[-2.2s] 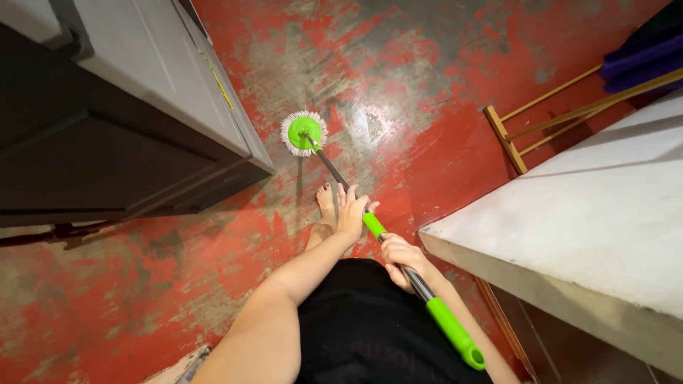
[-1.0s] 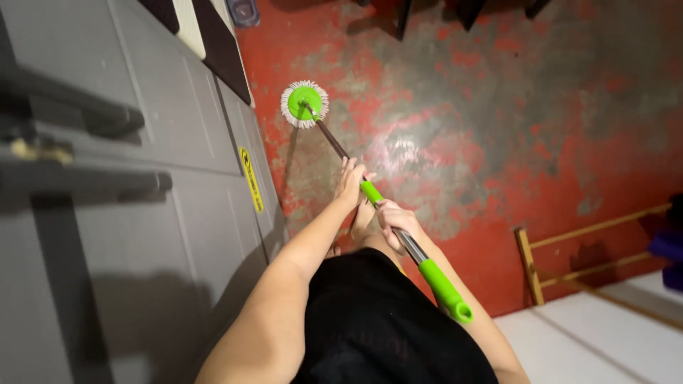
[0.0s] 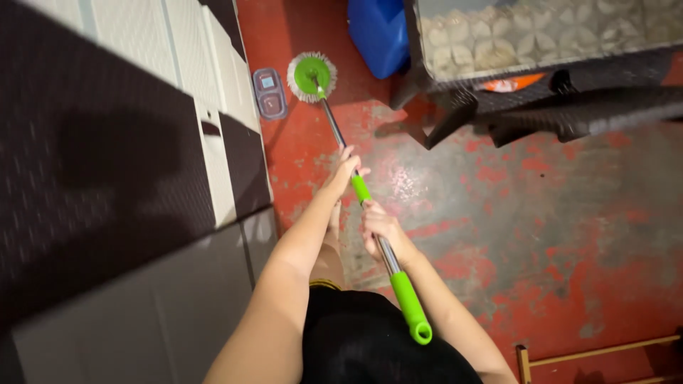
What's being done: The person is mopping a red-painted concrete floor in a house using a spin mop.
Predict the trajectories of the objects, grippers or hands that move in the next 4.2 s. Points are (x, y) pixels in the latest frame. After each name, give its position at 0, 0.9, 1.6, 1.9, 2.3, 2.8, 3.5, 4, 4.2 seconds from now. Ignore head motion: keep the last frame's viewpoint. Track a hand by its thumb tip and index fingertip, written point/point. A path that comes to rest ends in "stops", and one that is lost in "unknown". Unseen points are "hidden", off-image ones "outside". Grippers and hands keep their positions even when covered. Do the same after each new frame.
green-handled spin mop: (356, 179) (391, 203) outside outside outside outside outside outside outside
left hand: (368, 169)/(357, 165) (396, 197)/(387, 189) (425, 362)/(419, 348) outside outside outside outside outside outside
right hand: (366, 231)/(370, 235) (406, 268)/(413, 270) outside outside outside outside outside outside outside

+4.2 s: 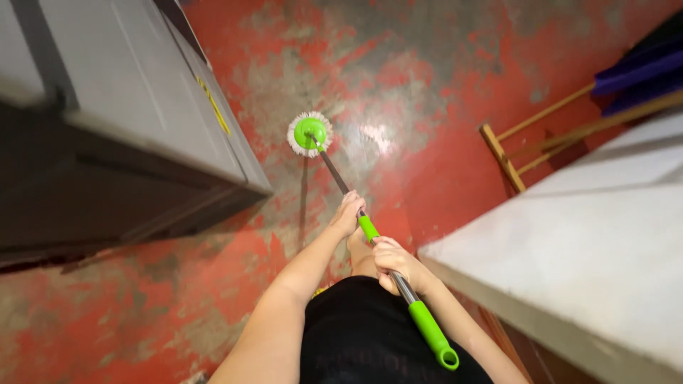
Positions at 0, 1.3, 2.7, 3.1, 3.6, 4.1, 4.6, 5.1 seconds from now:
green-handled spin mop: (363, 219) outside outside (382, 8) (386, 84) (350, 117) (307, 171) (291, 240)
left hand: (364, 211)/(361, 208) (352, 7)/(351, 9) outside (377, 31)/(379, 30) (380, 102)/(382, 101) (351, 124)/(352, 124) (321, 164)/(321, 168) (304, 222)/(303, 223)
right hand: (383, 274)/(388, 273) outside outside (395, 11)/(400, 4) (396, 100)/(403, 94) (365, 146)/(367, 142) (298, 229)/(314, 211) (302, 316)/(306, 289)

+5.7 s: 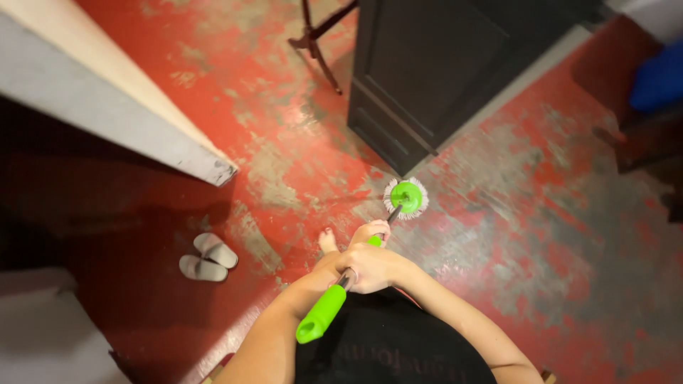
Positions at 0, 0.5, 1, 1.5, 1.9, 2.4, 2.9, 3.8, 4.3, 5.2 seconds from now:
green-handled spin mop: (376, 240) (299, 202) (239, 148) (254, 114) (255, 45) outside outside outside outside outside
left hand: (382, 240)/(381, 235) (306, 191)/(305, 190) (261, 141)/(259, 144) (272, 121)/(272, 118) (274, 62)/(267, 50) (245, 5)/(236, 2) outside outside outside outside
right hand: (335, 288)/(346, 280) (265, 251)/(285, 243) (204, 196)/(208, 179) (231, 135)/(244, 137) (247, 60)/(261, 58) outside outside outside outside outside

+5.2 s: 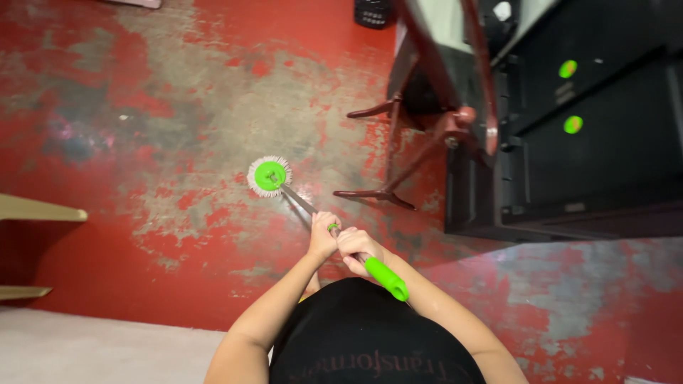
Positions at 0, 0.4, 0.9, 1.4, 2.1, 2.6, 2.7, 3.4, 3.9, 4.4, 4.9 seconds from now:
green-handled spin mop: (332, 228) (386, 243) (389, 241) (315, 199) (239, 116) (210, 49) (208, 38) outside outside outside outside
left hand: (340, 227)/(336, 229) (403, 242)/(384, 247) (395, 239)/(387, 243) (321, 205)/(323, 205) (261, 133)/(257, 130) (229, 73)/(230, 70) (228, 63)/(228, 60) outside outside outside outside
right hand: (344, 261)/(355, 257) (410, 284)/(420, 280) (416, 277)/(421, 275) (321, 226)/(326, 224) (229, 133)/(232, 127) (195, 57)/(196, 50) (192, 44)/(193, 37) outside outside outside outside

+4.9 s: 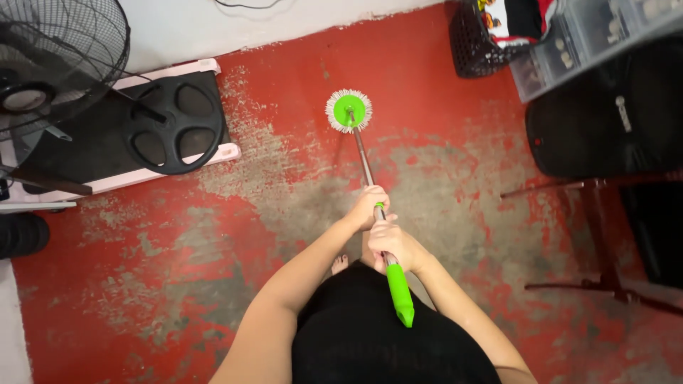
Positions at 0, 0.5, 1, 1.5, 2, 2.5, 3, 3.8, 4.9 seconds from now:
green-handled spin mop: (379, 206) (395, 188) (403, 75) (395, 38) (403, 157) (397, 166) (363, 78) (411, 153) (474, 84)
left hand: (395, 217)/(382, 208) (401, 196)/(397, 195) (409, 94)/(406, 93) (400, 59)/(396, 55) (407, 166)/(405, 165) (400, 175)/(399, 174) (369, 91)/(365, 90) (406, 166)/(411, 156) (475, 105)/(467, 97)
right hand: (378, 258)/(385, 254) (393, 227)/(404, 229) (409, 83)/(416, 91) (400, 35)/(403, 43) (412, 181)/(416, 184) (405, 195)/(412, 196) (368, 100)/(374, 93) (417, 185)/(424, 184) (475, 109)/(484, 106)

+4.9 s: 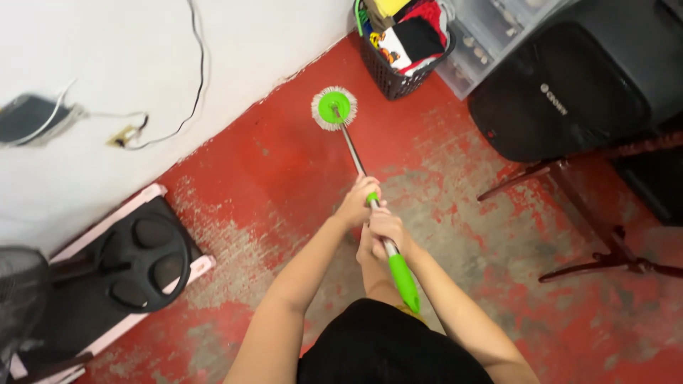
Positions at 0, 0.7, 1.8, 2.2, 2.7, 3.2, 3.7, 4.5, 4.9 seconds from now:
green-handled spin mop: (371, 198) (379, 116) outside outside outside outside (535, 245) (542, 313) outside
left hand: (387, 204)/(376, 198) (389, 130)/(380, 122) outside outside outside outside/(522, 377) (515, 251)/(521, 241) (526, 318)/(524, 303) outside
right hand: (375, 240)/(382, 237) (382, 148)/(387, 143) outside outside outside outside (549, 293)/(561, 295) (559, 374)/(574, 382) outside

